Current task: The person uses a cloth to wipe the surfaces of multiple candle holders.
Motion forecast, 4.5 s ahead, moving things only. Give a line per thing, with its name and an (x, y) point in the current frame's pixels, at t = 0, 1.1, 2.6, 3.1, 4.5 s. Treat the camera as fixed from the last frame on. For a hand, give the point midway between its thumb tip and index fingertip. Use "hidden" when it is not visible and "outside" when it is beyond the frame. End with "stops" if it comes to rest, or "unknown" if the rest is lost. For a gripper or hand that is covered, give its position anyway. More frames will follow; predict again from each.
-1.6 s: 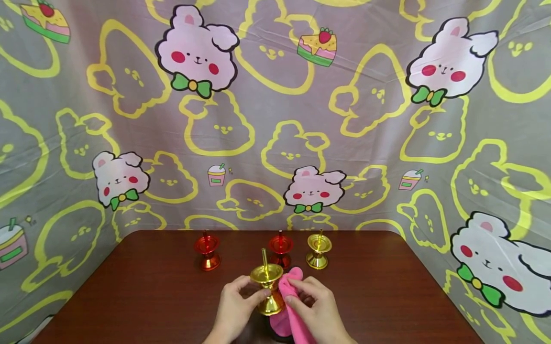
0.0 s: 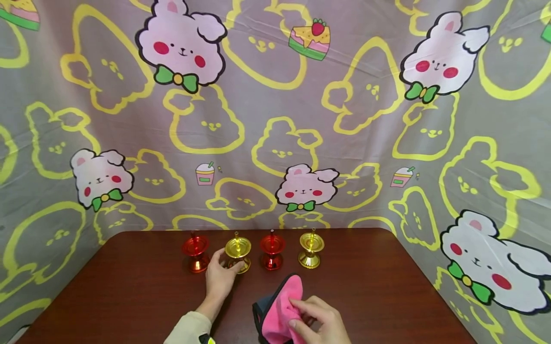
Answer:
red candle holder: (272, 250) (273, 250) (272, 277) (265, 310) (270, 316)
pink cloth: (281, 312) (297, 319) (299, 313) (294, 307) (296, 314)
left hand: (234, 257) (270, 256) (274, 274) (269, 309) (274, 312)
right hand: (290, 314) (309, 321) (305, 288) (287, 282) (283, 308)

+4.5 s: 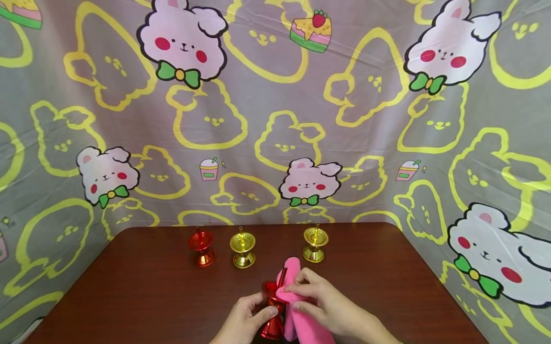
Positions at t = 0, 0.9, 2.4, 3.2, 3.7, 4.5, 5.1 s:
red candle holder: (274, 310) (276, 307) (280, 305) (279, 306) (278, 299) (278, 294) (278, 307)
left hand: (279, 306) (283, 305) (282, 306) (281, 308) (279, 307) (281, 293) (283, 306)
right hand: (286, 301) (284, 296) (292, 291) (288, 299) (287, 293) (292, 283) (290, 294)

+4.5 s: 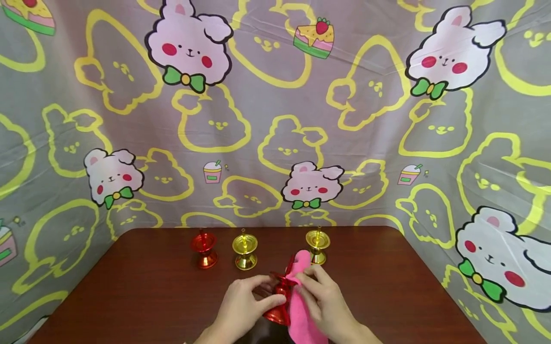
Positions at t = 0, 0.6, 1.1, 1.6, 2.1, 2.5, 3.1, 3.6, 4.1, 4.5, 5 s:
red candle holder: (281, 295) (280, 308) (280, 306) (280, 297) (279, 289) (277, 292) (278, 300) (279, 305) (279, 302) stops
left hand: (283, 295) (285, 308) (287, 307) (284, 306) (280, 298) (280, 299) (282, 295) (284, 300) (286, 300) (284, 306) (280, 308)
right hand: (294, 285) (292, 296) (292, 298) (290, 293) (288, 289) (286, 288) (291, 284) (291, 292) (291, 295) (288, 298) (286, 298)

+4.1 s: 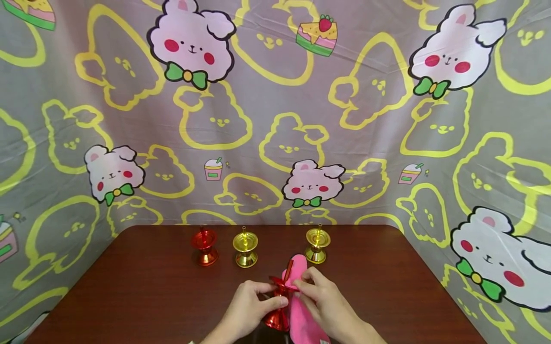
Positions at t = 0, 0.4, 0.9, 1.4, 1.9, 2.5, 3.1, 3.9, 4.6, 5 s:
red candle holder: (280, 300) (279, 299) (278, 296) (276, 295) (274, 286) (278, 288) (277, 289) (281, 290) (280, 291) (281, 282)
left hand: (287, 298) (285, 304) (281, 306) (279, 297) (277, 282) (281, 282) (279, 287) (284, 289) (284, 291) (277, 279)
right hand: (292, 293) (289, 296) (287, 296) (287, 290) (295, 278) (288, 285) (287, 287) (290, 288) (286, 293) (294, 283)

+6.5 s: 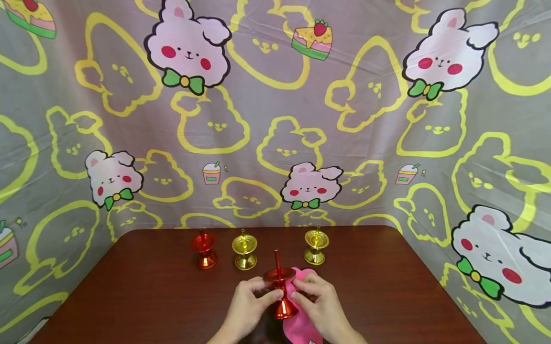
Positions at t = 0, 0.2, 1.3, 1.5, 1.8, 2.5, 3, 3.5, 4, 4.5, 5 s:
red candle holder: (282, 291) (281, 292) (277, 281) (276, 284) (277, 293) (279, 293) (279, 288) (278, 291) (277, 291) (276, 289) (283, 292)
left hand: (283, 290) (283, 291) (272, 278) (272, 282) (275, 291) (279, 290) stops
right hand: (290, 289) (289, 290) (289, 278) (289, 283) (288, 290) (288, 289) (288, 286) (287, 288) (284, 291) (286, 287) (292, 290)

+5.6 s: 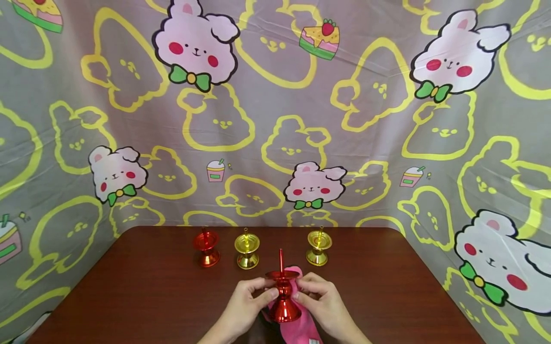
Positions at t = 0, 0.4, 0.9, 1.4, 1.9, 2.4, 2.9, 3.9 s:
red candle holder: (283, 292) (282, 292) (282, 289) (283, 289) (280, 291) (281, 292) (282, 290) (284, 268)
pink cloth: (299, 313) (300, 312) (301, 310) (302, 310) (300, 311) (300, 312) (300, 312) (307, 306)
left hand: (281, 290) (280, 288) (282, 286) (283, 287) (282, 288) (281, 289) (283, 289) (282, 270)
right hand: (292, 293) (291, 290) (293, 288) (292, 289) (288, 291) (287, 293) (289, 293) (308, 292)

